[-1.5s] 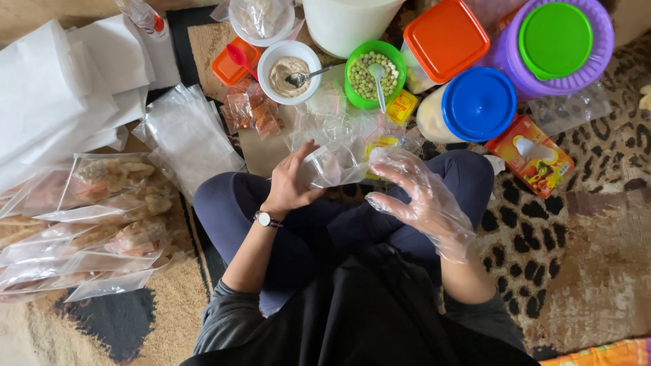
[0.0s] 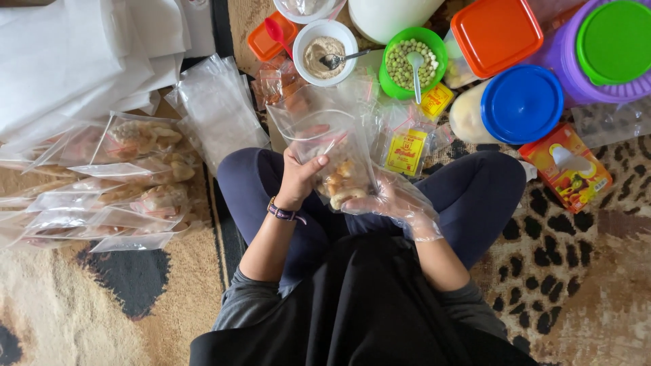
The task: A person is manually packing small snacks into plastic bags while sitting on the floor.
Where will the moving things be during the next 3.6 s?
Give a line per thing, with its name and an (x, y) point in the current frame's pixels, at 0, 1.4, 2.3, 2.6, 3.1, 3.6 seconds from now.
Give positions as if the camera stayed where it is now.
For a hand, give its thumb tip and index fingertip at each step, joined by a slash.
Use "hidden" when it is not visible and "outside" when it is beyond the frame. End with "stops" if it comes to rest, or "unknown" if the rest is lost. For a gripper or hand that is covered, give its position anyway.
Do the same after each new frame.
clear plastic bag of snacks: (334, 161) (371, 204) (374, 200) (369, 203) (366, 195) (375, 196)
left hand: (332, 160)/(327, 125) (384, 221)/(385, 181) (389, 213)/(390, 179) (392, 211)/(385, 182) (402, 192)/(387, 180) (396, 179)/(397, 178)
right hand: (341, 202)/(346, 146) (378, 230)/(373, 214) (380, 221)/(375, 203) (386, 220)/(380, 191) (398, 190)/(388, 170) (401, 196)/(389, 184)

